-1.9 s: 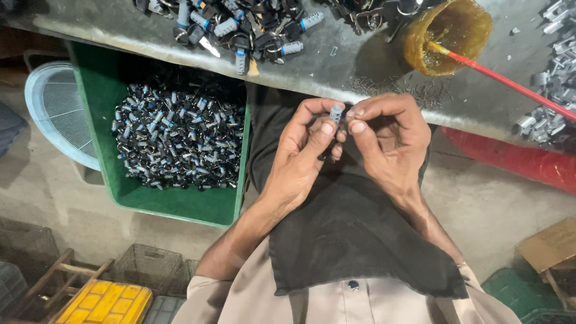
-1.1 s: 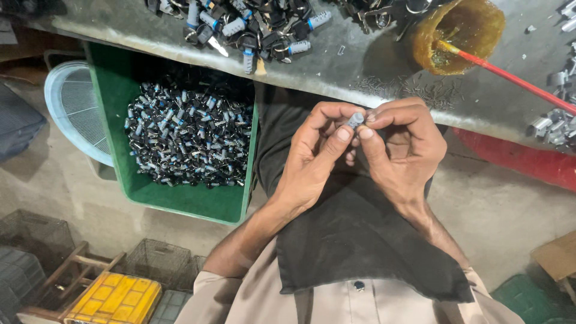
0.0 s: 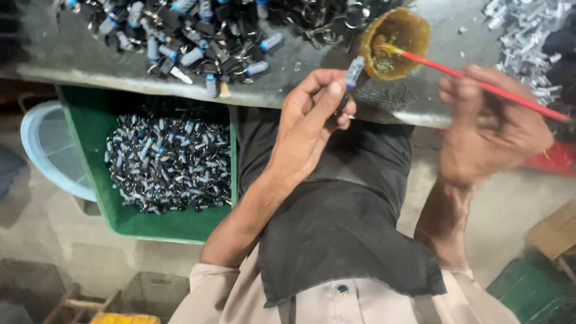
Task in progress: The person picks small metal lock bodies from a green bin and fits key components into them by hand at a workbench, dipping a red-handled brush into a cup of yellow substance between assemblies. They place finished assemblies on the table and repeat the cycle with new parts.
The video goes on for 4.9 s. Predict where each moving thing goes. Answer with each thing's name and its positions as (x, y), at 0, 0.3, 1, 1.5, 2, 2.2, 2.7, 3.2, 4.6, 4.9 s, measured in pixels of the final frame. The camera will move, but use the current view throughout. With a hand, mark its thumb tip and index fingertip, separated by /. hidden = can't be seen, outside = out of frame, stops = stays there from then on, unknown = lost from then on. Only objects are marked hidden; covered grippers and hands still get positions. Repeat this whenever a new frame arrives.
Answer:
red-handled brush: (472, 82) (477, 84) (457, 71) stops
grey lock cylinder with keys: (272, 41) (272, 41) (272, 41) (203, 71) (261, 102) (260, 50) outside hidden (315, 113) (319, 119)
left hand: (336, 86)/(346, 79) (336, 85)/(350, 83) (232, 131)/(229, 125) (217, 82)/(228, 73) (272, 100)/(269, 91) (262, 55)/(248, 32) outside unknown
right hand: (474, 85)/(479, 80) (500, 94)/(497, 89) (376, 99)/(375, 85) (302, 119)/(303, 82) (311, 101)/(316, 95) (310, 96)/(312, 91) (301, 114)/(306, 105) (311, 99)/(329, 73) (326, 120)/(334, 114) (328, 125)/(338, 118)

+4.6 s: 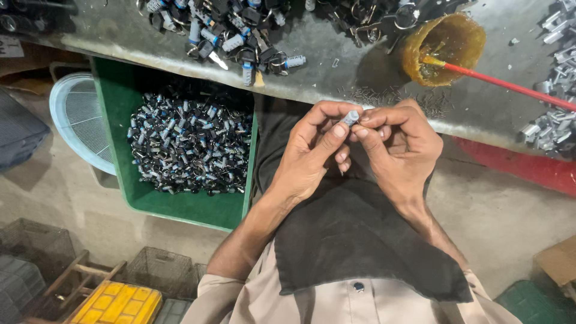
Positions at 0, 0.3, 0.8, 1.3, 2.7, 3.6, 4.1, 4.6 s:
red-handled brush: (500, 83) (500, 83) (500, 83) (500, 83) (527, 92) (505, 69) stops
grey lock cylinder with keys: (350, 119) (353, 125) (321, 98) (312, 101) (398, 79) hidden hidden hidden
grey lock cylinder with keys: (293, 61) (293, 61) (293, 61) (293, 61) (293, 61) (293, 61) (274, 51) (258, 114)
left hand: (344, 126)/(355, 113) (345, 131)/(359, 118) (312, 108)/(327, 95) (305, 109)/(310, 99) (379, 88)/(391, 81) (223, 150)/(224, 130) (269, 66)/(265, 47) (265, 123)/(259, 110)
right hand: (360, 128)/(370, 123) (361, 132)/(374, 126) (360, 131)/(360, 114) (340, 118)/(341, 92) (527, 94)/(530, 90) (349, 124)/(351, 97) (345, 105)/(359, 76) (326, 115)/(324, 88)

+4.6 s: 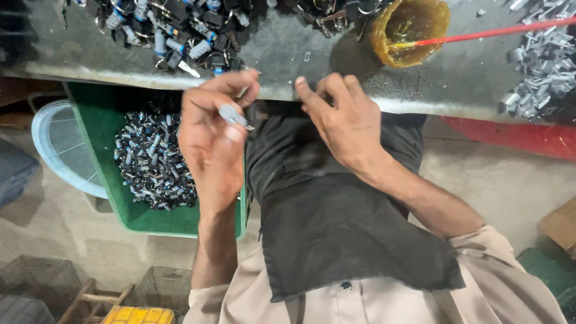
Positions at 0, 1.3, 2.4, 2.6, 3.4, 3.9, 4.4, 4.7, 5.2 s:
red-handled brush: (484, 34) (505, 31) (480, 59) stops
grey lock cylinder with keys: (232, 115) (351, 99) hidden hidden hidden hidden hidden hidden hidden
grey lock cylinder with keys: (219, 71) (219, 71) (219, 71) (231, 69) (262, 100) (303, 117) (298, 84) (318, 118) (331, 126)
left hand: (241, 123)/(234, 111) (339, 111)/(341, 97) (196, 135)/(189, 125) (246, 81)/(225, 73) (281, 100)/(289, 98) (321, 123)/(321, 123) (298, 91)/(304, 86) (317, 127)/(328, 107) (324, 133)/(335, 120)
right hand: (306, 109)/(300, 82) (496, 38)/(523, 16) (333, 122)/(328, 99) (329, 111)/(321, 91) (351, 115)/(356, 107) (335, 129)/(340, 118) (350, 109)/(361, 103) (337, 126)/(346, 119) (339, 133)/(350, 128)

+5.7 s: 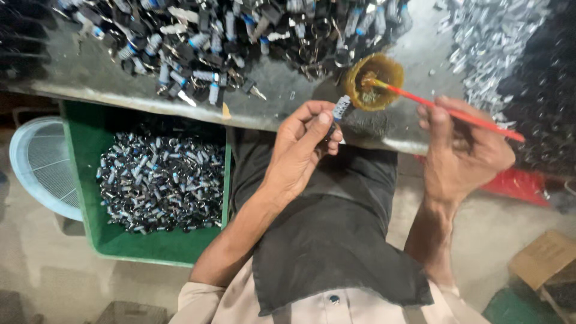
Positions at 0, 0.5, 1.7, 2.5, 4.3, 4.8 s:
red-handled brush: (445, 110) (429, 119) (422, 111) stops
grey lock cylinder with keys: (213, 94) (213, 94) (245, 91) (221, 76) (156, 68) (149, 80)
left hand: (326, 117)/(335, 111) (323, 124)/(340, 119) (252, 91)/(239, 82) (227, 61)/(223, 57) (139, 3)/outside (124, 6)/outside
right hand: (443, 110)/(448, 106) (418, 128)/(416, 116) (298, 139)/(294, 130) (413, 210)/(416, 209) outside unknown

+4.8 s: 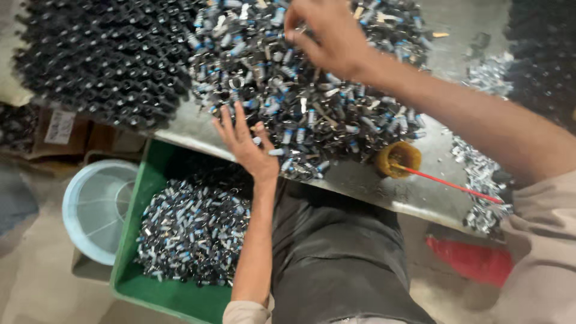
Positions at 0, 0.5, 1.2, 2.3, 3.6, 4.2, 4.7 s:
red-handled brush: (447, 184) (447, 184) (447, 184) (447, 184) (447, 184) (464, 190) (448, 181)
grey lock cylinder with keys: (257, 141) (249, 131) (255, 133) (292, 146) (353, 224) (382, 175) (273, 225)
left hand: (258, 102)/(229, 77) (250, 90)/(220, 67) (255, 95)/(227, 71) (294, 109)/(255, 83) (345, 219)/(356, 215) (366, 179)/(376, 177) (272, 215)/(279, 215)

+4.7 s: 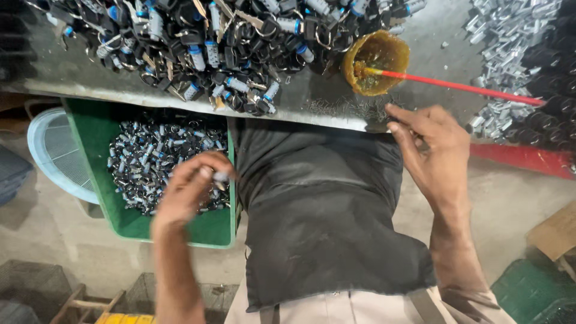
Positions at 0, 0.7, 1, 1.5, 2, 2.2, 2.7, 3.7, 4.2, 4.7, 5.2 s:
red-handled brush: (453, 86) (453, 86) (453, 86) (453, 86) (453, 86) (453, 86) (467, 100) (455, 78) stops
grey lock cylinder with keys: (271, 91) (279, 92) (219, 118) (324, 143) (328, 153) (335, 158) (344, 85) hidden hidden hidden hidden
grey lock cylinder with keys: hidden hidden (263, 105) (263, 105) (263, 105) (263, 105) (263, 105) (263, 105) (197, 89) (315, 137) (318, 144)
left hand: (213, 168)/(229, 160) (281, 98)/(273, 88) (233, 129)/(233, 115) (318, 157)/(324, 140) (318, 160)/(331, 147) (320, 164)/(335, 149) (324, 96)/(339, 90) (243, 133)/(247, 121) (210, 88)/(215, 81) (310, 148)/(318, 131) (308, 150)/(323, 139)
right hand: (392, 124)/(392, 106) (409, 141)/(423, 97) (418, 144)/(420, 136) (332, 152)/(343, 150) (333, 163)/(349, 153) (372, 149)/(397, 112) (484, 102)/(487, 96) (413, 143)/(418, 115) (423, 139)/(429, 146) (328, 146)/(335, 141) (330, 152)/(336, 146)

